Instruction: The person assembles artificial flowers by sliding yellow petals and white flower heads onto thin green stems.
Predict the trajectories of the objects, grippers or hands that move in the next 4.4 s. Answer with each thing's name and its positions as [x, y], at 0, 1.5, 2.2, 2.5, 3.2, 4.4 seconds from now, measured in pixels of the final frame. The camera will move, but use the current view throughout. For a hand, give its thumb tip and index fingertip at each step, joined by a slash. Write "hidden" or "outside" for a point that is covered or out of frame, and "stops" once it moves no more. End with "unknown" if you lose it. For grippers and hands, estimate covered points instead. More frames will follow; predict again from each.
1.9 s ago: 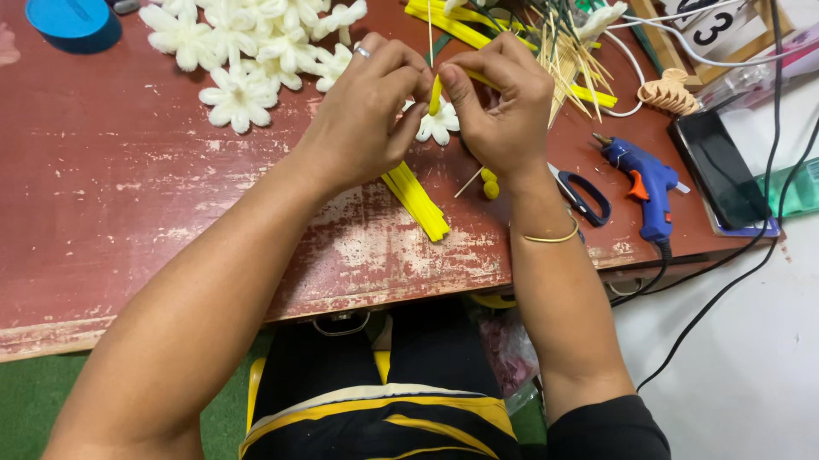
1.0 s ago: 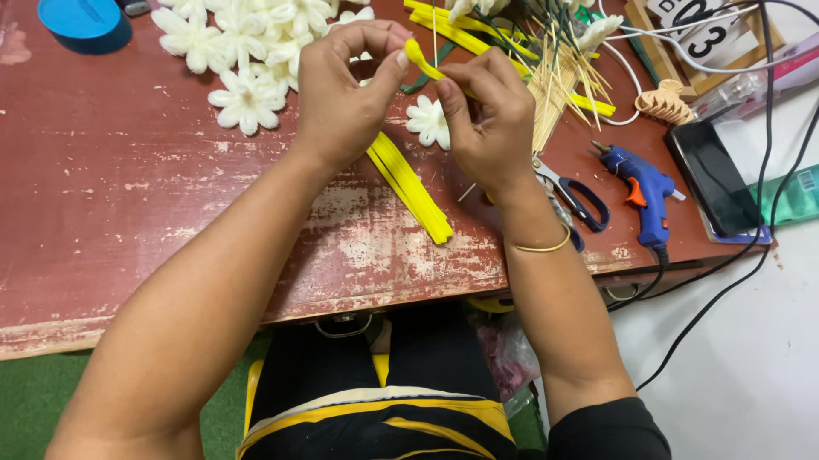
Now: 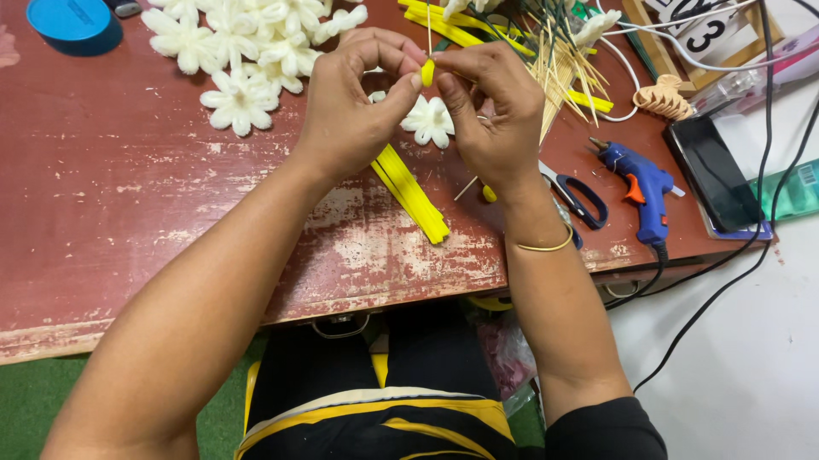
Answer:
yellow pipe cleaner: [427, 72] [411, 61] [437, 97] [441, 94] [415, 57] [436, 113]
left hand: [419, 75]/[419, 86] [400, 57]/[403, 65] [420, 106]/[421, 108] [427, 106]/[428, 110] [409, 52]/[407, 52] [430, 93]/[418, 100]
right hand: [439, 75]/[434, 59] [426, 82]/[428, 76] [451, 67]/[457, 59] [460, 65]/[459, 62] [428, 87]/[427, 80] [437, 78]/[444, 91]

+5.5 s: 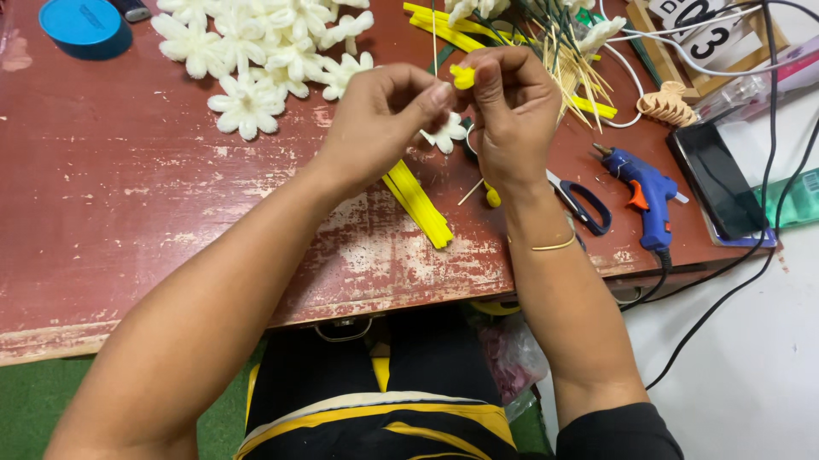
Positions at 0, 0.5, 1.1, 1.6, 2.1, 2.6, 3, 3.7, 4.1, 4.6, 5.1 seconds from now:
yellow pipe cleaner: [462, 77] [449, 86] [437, 86] [432, 98] [417, 140] [412, 151] [418, 105] [421, 97] [415, 105] [411, 95] [414, 90]
left hand: [453, 92]/[449, 105] [451, 92]/[453, 100] [432, 96]/[433, 115] [418, 110]/[421, 133] [405, 146]/[395, 162] [396, 156]/[388, 169] [417, 116]/[412, 133] [431, 106]/[425, 123] [407, 120]/[408, 141] [404, 105]/[399, 122] [406, 100]/[405, 113]
right hand: [483, 66]/[474, 72] [464, 95]/[467, 89] [440, 107]/[449, 89] [440, 99]/[440, 96] [419, 139]/[421, 134] [416, 146]/[415, 144] [423, 106]/[426, 101] [431, 100]/[435, 97] [420, 107]/[420, 101] [420, 105]/[414, 105] [421, 99]/[424, 101]

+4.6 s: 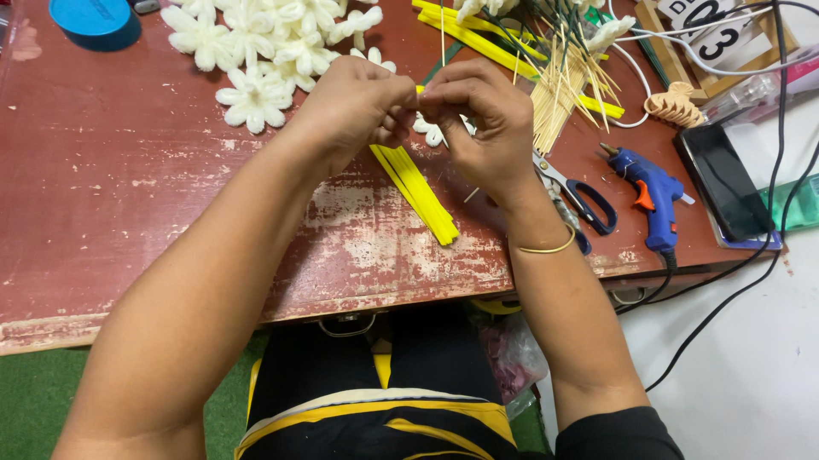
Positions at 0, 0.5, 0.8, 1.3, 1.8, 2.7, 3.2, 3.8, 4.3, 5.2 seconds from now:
yellow pipe cleaner: [420, 91] [422, 86] [419, 85] [417, 96] [424, 102] [440, 86] [446, 90] [454, 88] [457, 124] [461, 178]
left hand: [412, 101]/[407, 118] [414, 96]/[413, 109] [417, 91]/[408, 113] [412, 106]/[403, 122] [425, 109]/[423, 136] [442, 89]/[432, 104] [446, 78]/[439, 95] [462, 102]/[463, 78] [409, 56]/[412, 57] [389, 86]/[389, 83]
right hand: [428, 100]/[423, 100] [430, 94]/[432, 97] [438, 90]/[431, 99] [424, 101]/[426, 106] [425, 99]/[429, 99] [443, 90]/[443, 83] [452, 86]/[452, 84] [462, 82]/[469, 78] [407, 181]/[429, 173] [435, 113]/[432, 109]

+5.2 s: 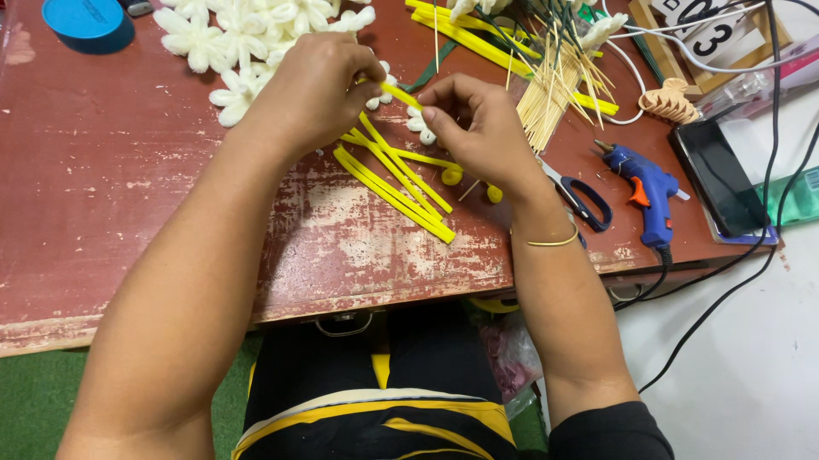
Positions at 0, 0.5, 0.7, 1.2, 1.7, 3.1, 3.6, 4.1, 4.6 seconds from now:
yellow pipe cleaner: [402, 96] [417, 81] [417, 86] [422, 96] [442, 87] [440, 86] [428, 73] [419, 71] [420, 88]
left hand: [378, 86]/[378, 82] [394, 80]/[403, 52] [396, 74]/[387, 79] [379, 89]/[385, 94] [424, 101]/[422, 98] [430, 90]/[427, 92] [417, 75]/[419, 73] [408, 67]/[408, 73] [411, 81]/[406, 86]
right hand: [424, 112]/[421, 108] [436, 90]/[437, 73] [433, 95]/[433, 79] [421, 93]/[424, 86] [459, 67]/[465, 69] [446, 80]/[448, 91] [429, 91]/[426, 94] [422, 97]/[430, 98] [435, 89]/[430, 82]

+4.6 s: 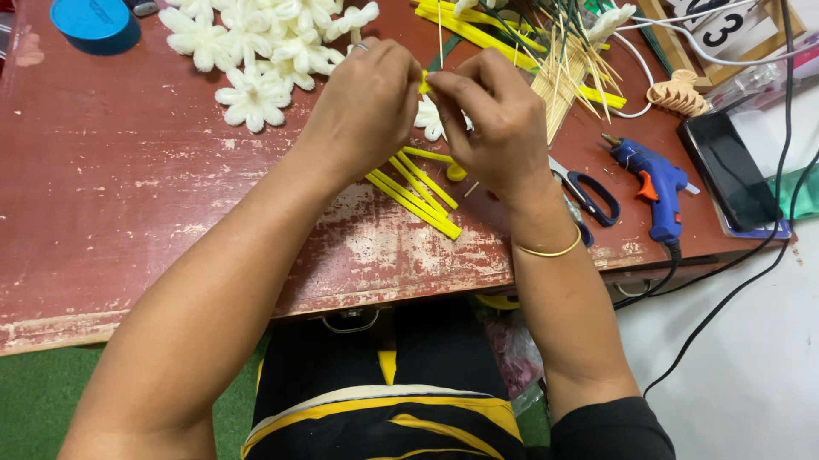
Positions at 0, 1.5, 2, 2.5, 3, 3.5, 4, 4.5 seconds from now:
yellow pipe cleaner: [424, 83] [421, 82] [451, 88] [431, 57] [420, 80] [447, 102] [465, 95] [439, 58]
left hand: [414, 76]/[409, 82] [409, 67]/[406, 76] [437, 89]/[440, 89] [424, 52]/[421, 49] [400, 69]/[400, 72] [427, 101]/[431, 109] [455, 96]/[456, 102] [428, 51]/[425, 42]
right hand: [438, 83]/[434, 77] [430, 86]/[434, 81] [457, 65]/[460, 94] [442, 79]/[439, 77] [438, 88]/[444, 75] [455, 79]/[459, 82] [469, 59]/[474, 104] [491, 49]/[472, 68]

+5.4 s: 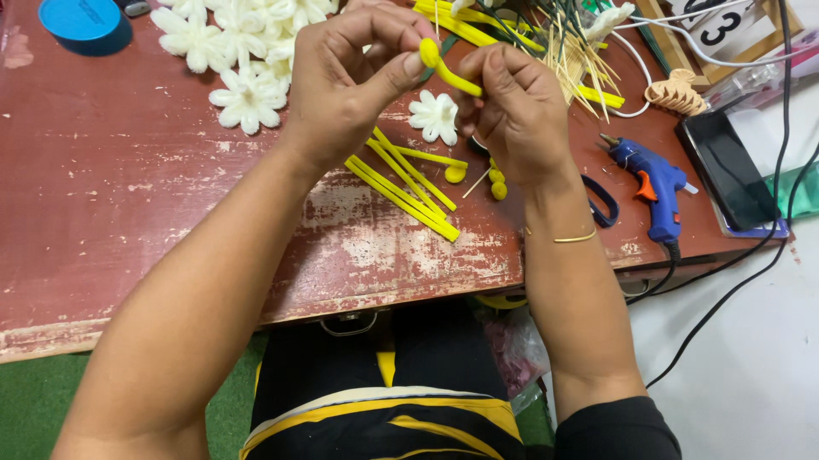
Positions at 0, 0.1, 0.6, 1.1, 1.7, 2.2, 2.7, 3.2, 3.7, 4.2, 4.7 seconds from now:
yellow pipe cleaner: [436, 61] [441, 69] [441, 81] [426, 57] [420, 80] [437, 98] [434, 76] [429, 62] [426, 67] [433, 77] [431, 69]
left hand: [431, 57]/[425, 57] [434, 67]/[427, 61] [439, 75]/[434, 70] [418, 50]/[412, 43] [403, 75]/[404, 75] [421, 100]/[431, 97] [431, 79]/[426, 78] [422, 63]/[423, 61] [411, 65]/[414, 68] [413, 78]/[415, 78] [418, 75]/[418, 78]
right hand: [488, 54]/[464, 75] [463, 76]/[458, 89] [448, 102]/[448, 108] [458, 71]/[454, 72] [445, 75]/[440, 79] [450, 72]/[450, 70] [447, 71]/[442, 89] [431, 85]/[437, 73] [422, 86]/[433, 84] [428, 84]/[444, 73] [429, 76]/[435, 83]

